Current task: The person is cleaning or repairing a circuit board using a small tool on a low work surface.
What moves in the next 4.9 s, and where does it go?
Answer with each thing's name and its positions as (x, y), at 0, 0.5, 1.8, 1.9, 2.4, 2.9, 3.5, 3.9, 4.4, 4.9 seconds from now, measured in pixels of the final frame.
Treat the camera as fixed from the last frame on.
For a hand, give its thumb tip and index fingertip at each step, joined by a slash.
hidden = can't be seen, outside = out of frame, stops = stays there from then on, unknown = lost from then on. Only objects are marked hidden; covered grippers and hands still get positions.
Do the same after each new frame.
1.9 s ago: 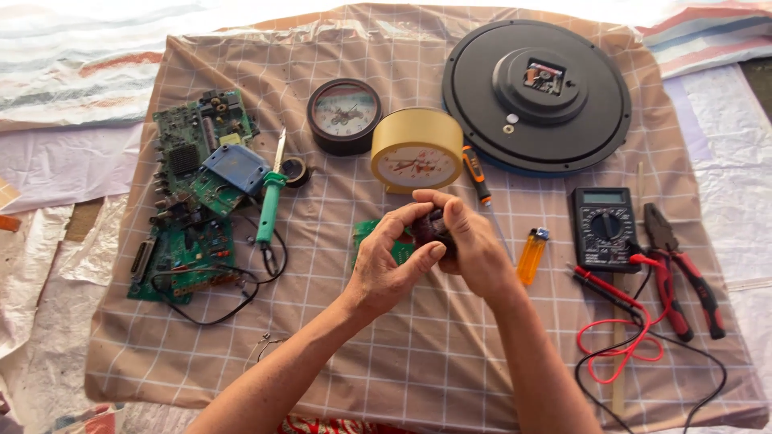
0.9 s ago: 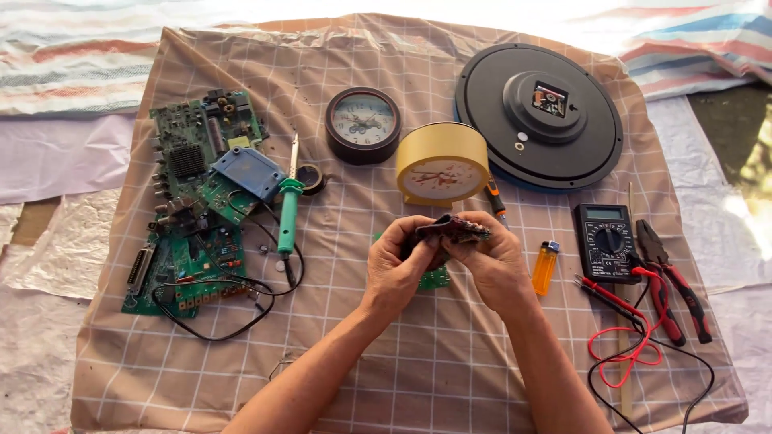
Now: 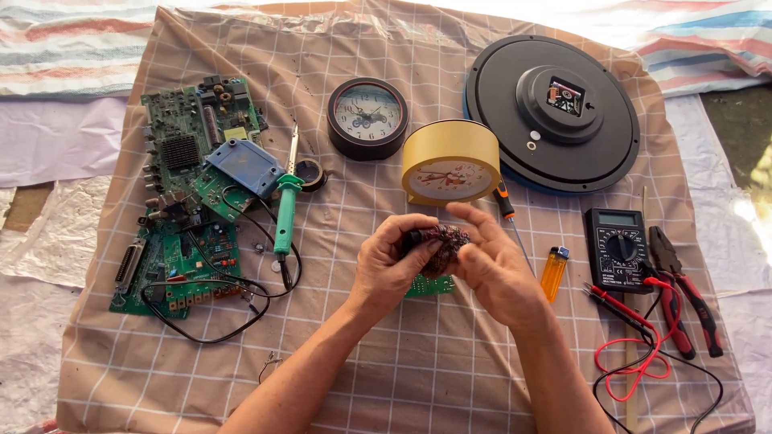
dark multicolored scouring cloth: (439, 246) (454, 246) (464, 262) (467, 257) (500, 221) (457, 229) (485, 237) (478, 244) (469, 247) (486, 232)
small green circuit board: (422, 272) (422, 272) (422, 272) (422, 272) (422, 272) (410, 250) (427, 253) (427, 252) stops
left hand: (443, 244)/(437, 221) (449, 252)/(447, 239) (443, 246)/(449, 239) (442, 245)/(447, 242) (457, 257)/(437, 251) (397, 225)/(377, 217) (416, 230)/(418, 223) (409, 224)/(419, 221) stops
right hand: (460, 247)/(449, 198) (457, 247)/(460, 238) (455, 279)/(458, 246) (461, 271)/(468, 239) (497, 215)/(504, 209) (454, 225)/(457, 216) (473, 241)/(475, 220) (464, 247)/(461, 228) (455, 252)/(453, 232) (469, 236)/(470, 215)

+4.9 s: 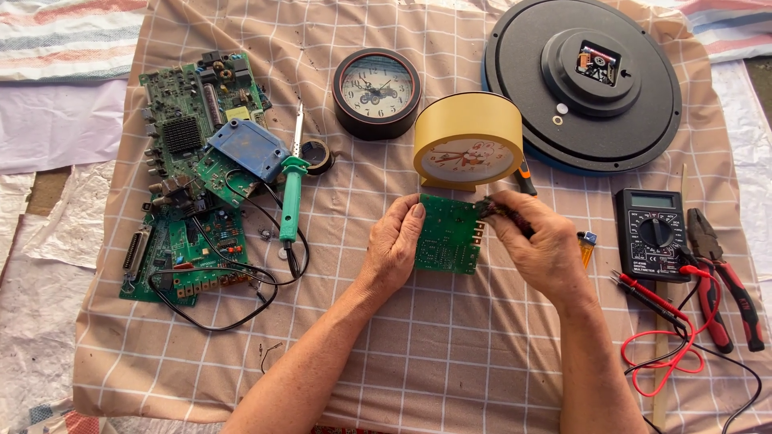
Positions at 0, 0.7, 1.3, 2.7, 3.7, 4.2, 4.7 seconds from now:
dark multicolored scouring cloth: (507, 217) (510, 214) (500, 222) (498, 219) (518, 210) (534, 205) (509, 214)
left hand: (418, 206)/(432, 204) (420, 207)/(434, 204) (429, 212)/(443, 205) (438, 210)/(458, 202) (450, 228)/(449, 200) (446, 225)/(445, 197) (421, 204)/(421, 174)
right hand: (488, 221)/(489, 199) (492, 219)/(494, 199) (484, 225)/(489, 201) (479, 225)/(485, 202) (504, 215)/(509, 197) (519, 211)/(523, 193) (507, 213)/(495, 194)

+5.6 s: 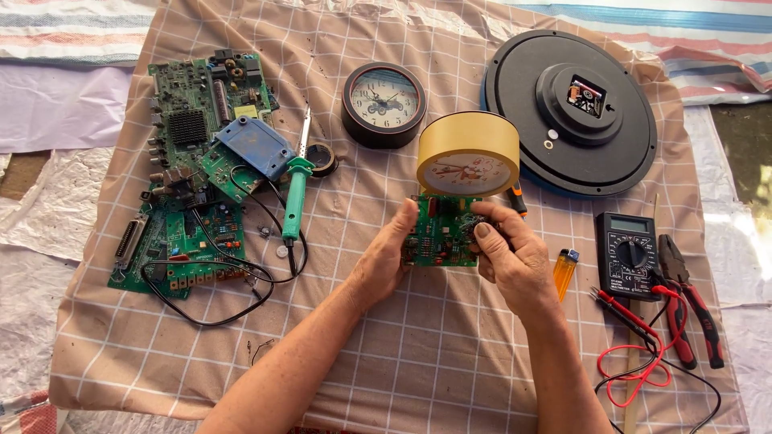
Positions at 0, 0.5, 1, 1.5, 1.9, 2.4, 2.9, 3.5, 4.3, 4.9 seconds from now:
dark multicolored scouring cloth: (485, 227) (506, 231) (522, 223) (506, 237) (498, 238) (500, 238) (518, 222) (477, 250) stops
left hand: (411, 197)/(444, 200) (425, 207)/(447, 214) (420, 207)/(443, 216) (417, 209)/(437, 216) (417, 208)/(439, 216) (422, 210)/(444, 216) (422, 209)/(444, 211) stops
right hand: (482, 224)/(475, 208) (481, 230)/(495, 217) (497, 225)/(509, 212) (480, 232)/(489, 218) (476, 236)/(486, 221) (478, 233)/(489, 217) (496, 225)/(506, 210) (456, 248)/(464, 229) (448, 255)/(448, 233) (450, 259)/(453, 238)

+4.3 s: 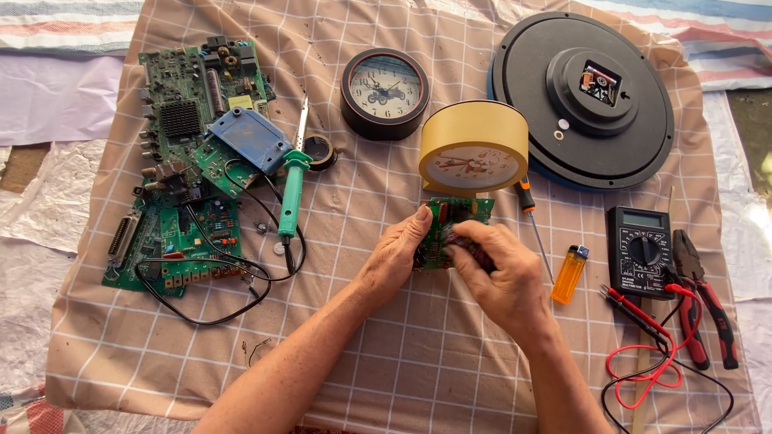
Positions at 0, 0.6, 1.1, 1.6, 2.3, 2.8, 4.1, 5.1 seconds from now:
dark multicolored scouring cloth: (467, 247) (472, 248) (456, 262) (460, 270) (491, 250) (491, 262) (519, 226) (498, 239)
left hand: (426, 208)/(451, 210) (422, 204)/(449, 208) (424, 204)/(450, 208) (423, 202)/(448, 201) (406, 194)/(434, 195) (405, 196)/(435, 197) (426, 205)/(448, 203) (441, 216)/(457, 224)
right hand: (448, 253)/(447, 231) (450, 258)/(452, 236) (440, 267)/(437, 247) (443, 272)/(437, 252) (473, 255)/(478, 231) (475, 267)/(471, 249) (503, 220)/(512, 208) (472, 239)/(479, 220)

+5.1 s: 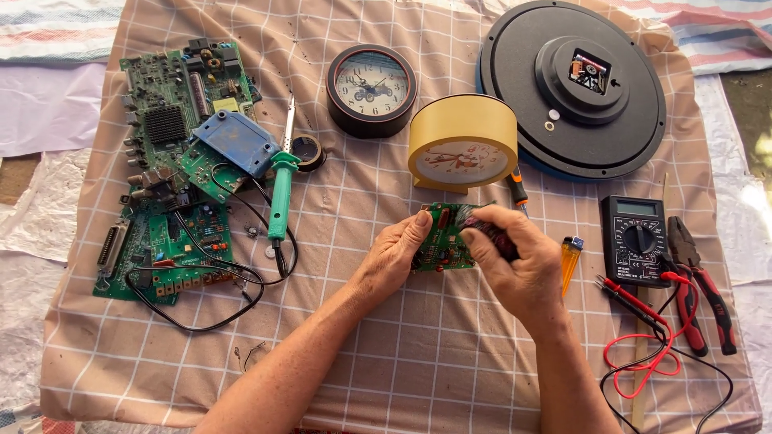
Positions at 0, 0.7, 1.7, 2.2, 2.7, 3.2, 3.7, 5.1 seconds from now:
dark multicolored scouring cloth: (490, 234) (476, 242) (448, 259) (494, 231) (486, 239) (518, 223) (500, 233) (497, 246)
small green circuit board: (444, 236) (450, 237) (448, 236) (445, 241) (443, 237) (442, 236) (440, 232) (428, 216)
left hand: (431, 212)/(449, 220) (429, 215)/(449, 223) (420, 212)/(447, 226) (428, 212)/(449, 222) (421, 211)/(442, 212) (417, 206)/(440, 207) (405, 202)/(432, 203) (379, 193)/(406, 186)
right hand: (464, 235)/(470, 216) (454, 246)/(458, 225) (438, 261)/(433, 243) (474, 233)/(474, 217) (470, 240)/(472, 226) (496, 224)/(503, 214) (479, 238)/(488, 216) (476, 252)/(483, 236)

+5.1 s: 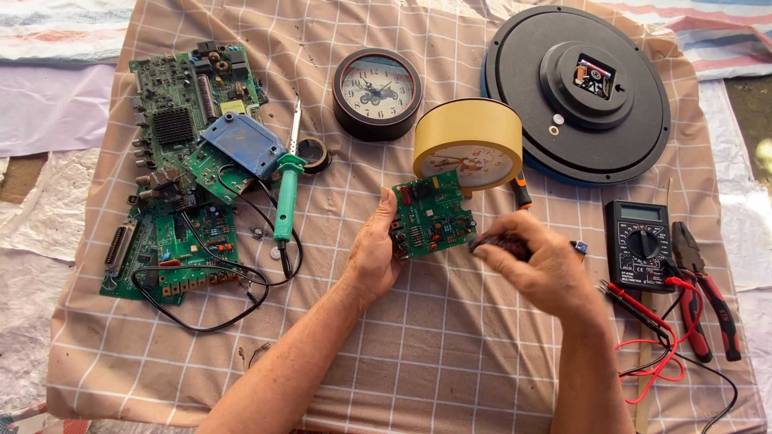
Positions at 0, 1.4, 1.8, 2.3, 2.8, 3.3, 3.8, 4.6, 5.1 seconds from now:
dark multicolored scouring cloth: (501, 246) (481, 256) (453, 272) (455, 275) (455, 275) (483, 257) (487, 265) (511, 238) (514, 230)
small green circuit board: (432, 216) (434, 218) (435, 220) (440, 221) (439, 221) (436, 221) (437, 224) (447, 236) (449, 236)
left hand: (384, 193)/(411, 186) (393, 194)/(421, 189) (397, 194)/(423, 190) (402, 193)/(436, 198) (400, 194)/(427, 190) (397, 196)/(424, 191) (398, 197)/(426, 194) (423, 201)/(443, 202) (426, 202)/(442, 206)
right hand: (480, 252)/(487, 236) (466, 268)/(471, 247) (440, 282)/(442, 262) (442, 286)/(445, 266) (446, 284)/(443, 265) (466, 268)/(469, 249) (469, 276)/(471, 258) (485, 244)/(493, 227) (492, 232)/(502, 220)

